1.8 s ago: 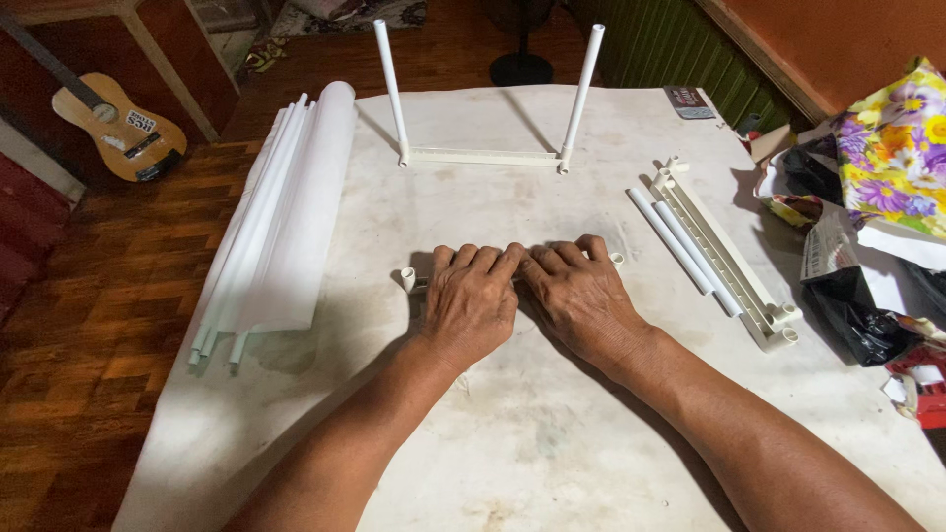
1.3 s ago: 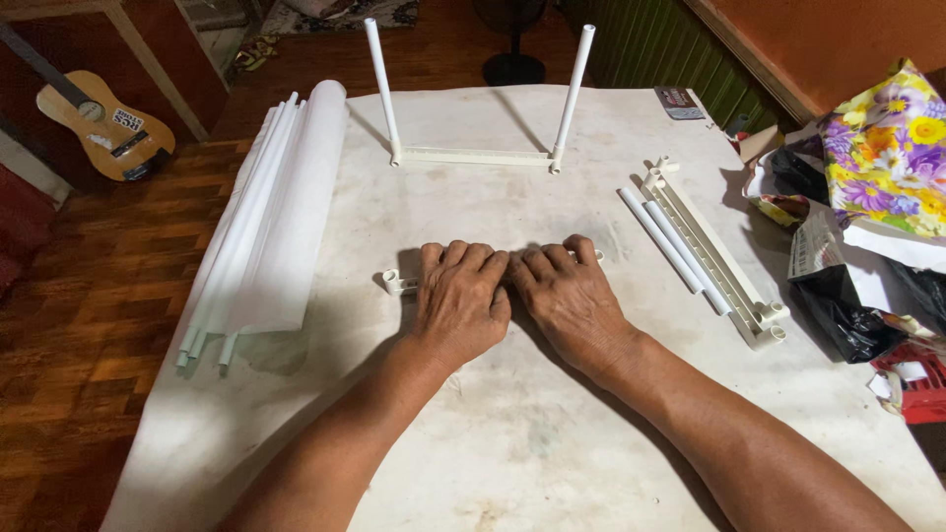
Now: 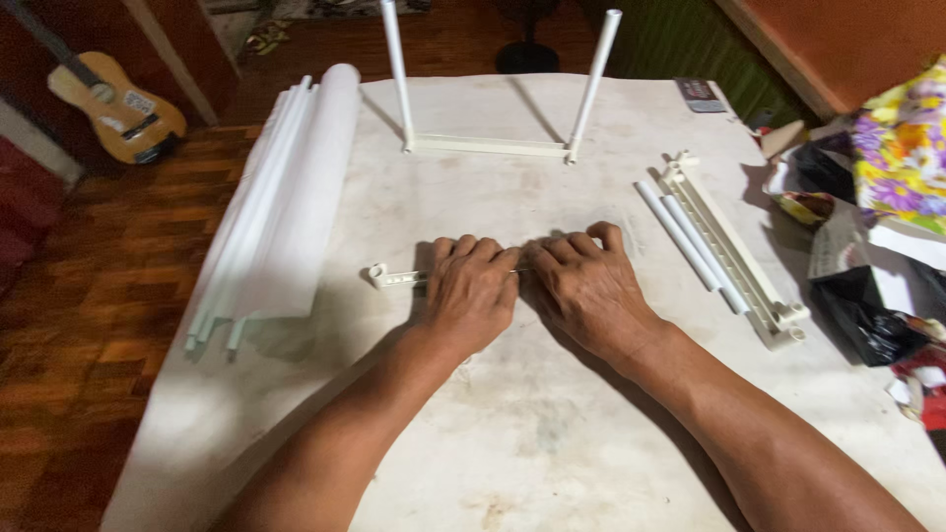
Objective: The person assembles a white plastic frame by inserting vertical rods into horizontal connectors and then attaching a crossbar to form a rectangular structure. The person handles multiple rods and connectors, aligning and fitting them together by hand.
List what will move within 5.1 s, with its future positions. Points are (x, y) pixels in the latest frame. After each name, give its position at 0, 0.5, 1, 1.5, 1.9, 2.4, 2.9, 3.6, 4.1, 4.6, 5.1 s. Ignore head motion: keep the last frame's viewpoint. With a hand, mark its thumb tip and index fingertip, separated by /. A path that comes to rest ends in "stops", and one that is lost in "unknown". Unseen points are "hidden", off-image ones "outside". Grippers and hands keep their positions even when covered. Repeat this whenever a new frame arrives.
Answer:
cream slotted connector bar: (488, 273) (479, 271) (480, 270) (500, 278) (485, 263) (487, 263) (525, 248) (534, 243) stops
short white rod: (677, 235) (680, 239) (676, 244) (659, 247) (649, 239) (565, 283) (616, 262) (630, 254) (645, 247) stops
left hand: (509, 278)/(514, 254) (516, 277)/(511, 257) (514, 276)/(514, 257) (528, 287)/(534, 259) (507, 270)/(508, 250) (505, 271)/(509, 250) (490, 260)/(490, 231) (468, 249)/(447, 210) (471, 258)/(467, 208) (461, 262)/(460, 214) (456, 263)/(454, 216)
right hand: (526, 281)/(534, 261) (646, 226)/(662, 220) (644, 228)/(663, 225) (640, 226)/(646, 224) (625, 217)/(642, 217) (557, 288)/(561, 254) (609, 258)/(615, 240) (615, 242)/(626, 227) (632, 232)/(639, 222) (632, 231)/(636, 214) (631, 230)/(634, 206)

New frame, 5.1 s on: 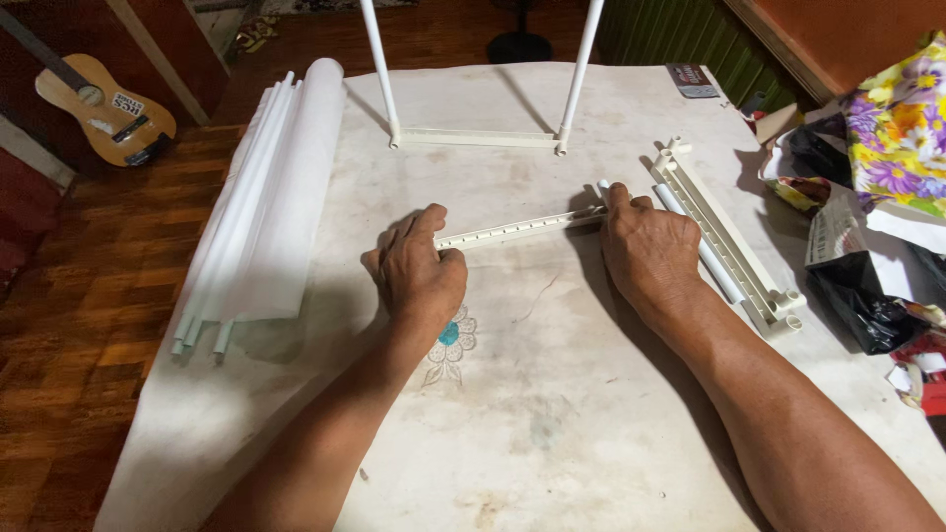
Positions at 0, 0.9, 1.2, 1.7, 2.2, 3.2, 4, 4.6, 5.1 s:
cream slotted connector bar: (520, 229) (525, 230) (520, 237) (519, 233) (527, 234) (532, 230) (546, 225) stops
short white rod: (631, 232) (547, 241) (541, 236) (534, 239) (524, 248) (489, 227) (498, 167) (498, 179) (455, 190)
left hand: (444, 259)/(440, 212) (460, 264)/(472, 231) (463, 262)/(468, 227) (460, 258)/(453, 223) (458, 261)/(461, 229) (455, 257)/(464, 225) (467, 256)/(461, 225) (466, 257)/(464, 234) (462, 255)/(462, 246)
right hand: (622, 219)/(623, 195) (537, 241)/(541, 209) (526, 229)/(520, 216) (520, 241)/(514, 216) (512, 253)/(506, 234) (465, 226)/(475, 213) (498, 135)/(494, 139) (504, 140)/(501, 137) (437, 177)/(447, 165)

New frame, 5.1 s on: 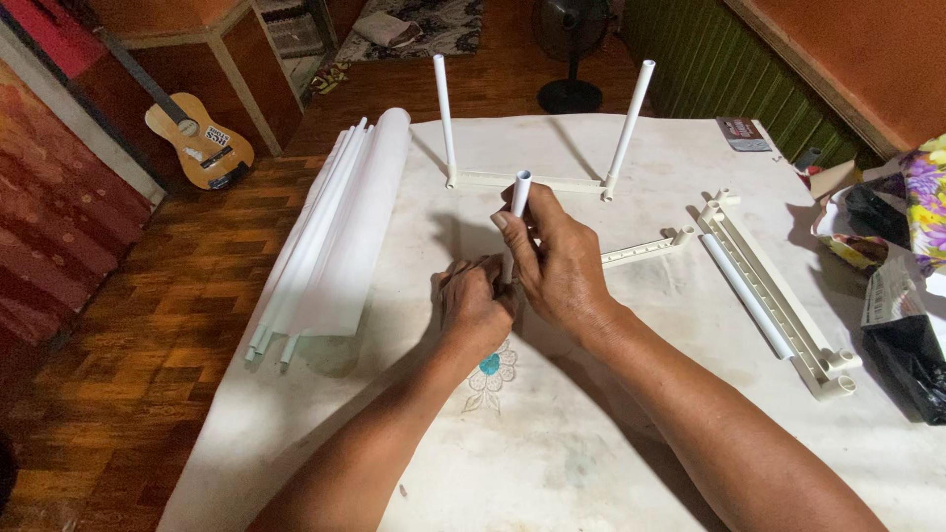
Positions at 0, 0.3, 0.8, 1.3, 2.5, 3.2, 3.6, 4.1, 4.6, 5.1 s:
cream slotted connector bar: (599, 262) (601, 262) (601, 265) (600, 263) (555, 253) (553, 257) (558, 257) (559, 255) (545, 271) (548, 270)
short white rod: (514, 228) (519, 230) (524, 233) (508, 230) (463, 225) (453, 235) (459, 217) (444, 225) stops
left hand: (512, 286)/(513, 277) (519, 287)/(511, 285) (522, 286)/(514, 287) (517, 291)/(507, 292) (485, 278)/(467, 246) (498, 266)/(451, 217) (481, 264)/(431, 224) (509, 276)/(513, 269) (520, 294)/(531, 253) (514, 302)/(524, 258)
right hand: (500, 215)/(508, 205) (494, 221)/(511, 222) (500, 231)/(503, 230) (495, 234)/(516, 241) (534, 269)/(544, 250) (534, 276)/(544, 257) (530, 274)/(543, 257) (535, 269)/(547, 255) (535, 285)/(535, 272) (528, 286)/(532, 267)

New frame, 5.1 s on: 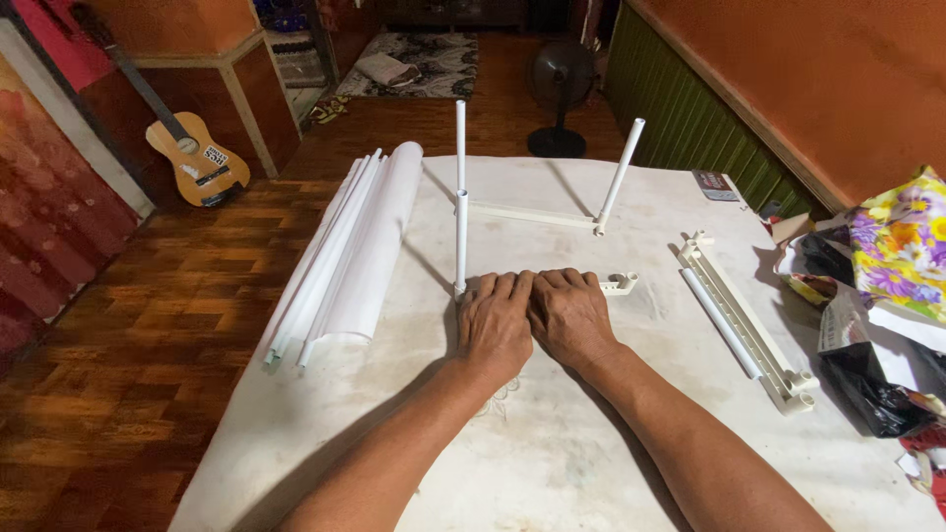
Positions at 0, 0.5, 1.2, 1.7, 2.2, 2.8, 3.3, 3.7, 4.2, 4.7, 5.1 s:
cream slotted connector bar: (547, 290) (549, 297) (554, 312) (556, 312) (536, 311) (534, 309) (534, 310) (534, 309) (523, 307) stops
short white rod: (720, 322) (720, 322) (720, 322) (720, 322) (720, 322) (715, 319) (701, 321) (686, 318) (666, 316) (659, 273) (670, 259)
left hand: (515, 318)/(526, 278) (518, 313)/(528, 293) (556, 322)/(558, 302) (555, 324)/(558, 302) (552, 323)/(553, 306) (550, 321)/(550, 304) (548, 322)/(550, 304) (547, 320)/(548, 303) (541, 316)/(540, 297) stops
right hand: (528, 304)/(532, 286) (559, 309)/(563, 290) (578, 326)/(582, 304) (575, 323)/(582, 302) (677, 279)/(699, 285) (671, 289)/(689, 292) (665, 288)/(688, 297) (660, 297)/(675, 303) (637, 302)/(653, 297) (671, 249)/(670, 250) (685, 246)/(688, 241)

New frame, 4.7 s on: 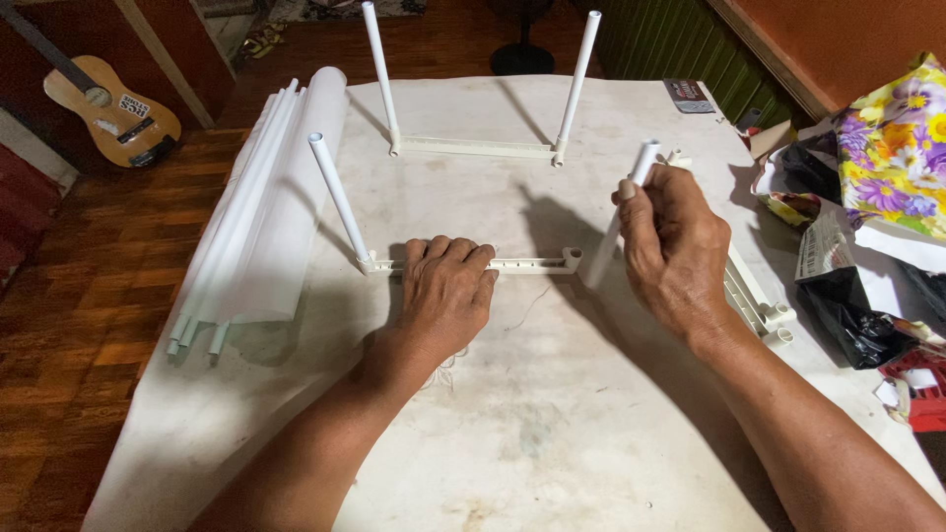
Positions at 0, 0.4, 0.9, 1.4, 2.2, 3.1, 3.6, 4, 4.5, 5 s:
short white rod: (621, 216) (630, 199) (631, 198) (640, 193) (610, 206) (614, 198) (612, 198) (598, 208) (595, 185) (595, 185)
right hand: (631, 187)/(632, 187) (646, 181)/(650, 174) (643, 183)/(651, 174) (659, 169)/(665, 171) (603, 196)/(607, 203) (605, 192)/(619, 204) (606, 190)/(616, 204) (592, 213)/(600, 202) (571, 252)/(593, 261) (563, 257)/(585, 268)

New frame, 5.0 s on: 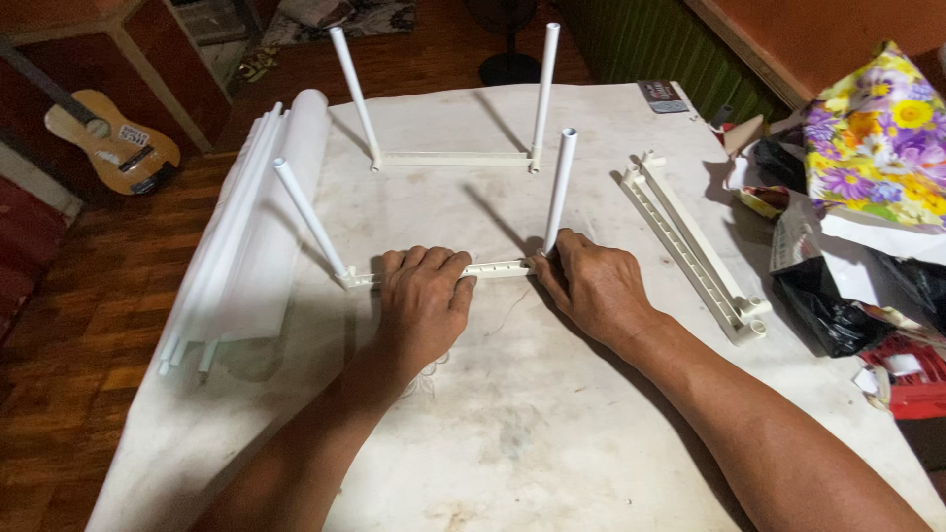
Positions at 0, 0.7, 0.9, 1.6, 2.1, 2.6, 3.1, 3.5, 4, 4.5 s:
cream slotted connector bar: (448, 273) (448, 275) (450, 273) (446, 273) (446, 273) (446, 273) (445, 273) (478, 265) (503, 255) (519, 246)
short white rod: (312, 219) (312, 219) (312, 219) (312, 219) (312, 219) (312, 219) (312, 219) (348, 211) (382, 203) (412, 196)
short white rod: (560, 189) (560, 189) (560, 189) (560, 189) (560, 189) (560, 189) (560, 189) (592, 175) (621, 165) (643, 153)
left hand: (468, 281)/(468, 263) (469, 283)/(468, 265) (469, 282)/(468, 263) (467, 280)/(466, 261) (468, 281)/(465, 262) (467, 281)/(465, 261) (467, 283)/(464, 264) (463, 269)/(463, 250) (442, 254)/(436, 226) (433, 256)/(410, 221)
right hand: (536, 261)/(559, 271) (535, 263)/(562, 267) (536, 262)/(564, 267) (534, 263)/(562, 268) (532, 264)/(560, 271) (533, 263)/(562, 270) (533, 265)/(562, 273) (563, 242)/(588, 258) (585, 236)/(612, 242) (593, 218)/(629, 227)

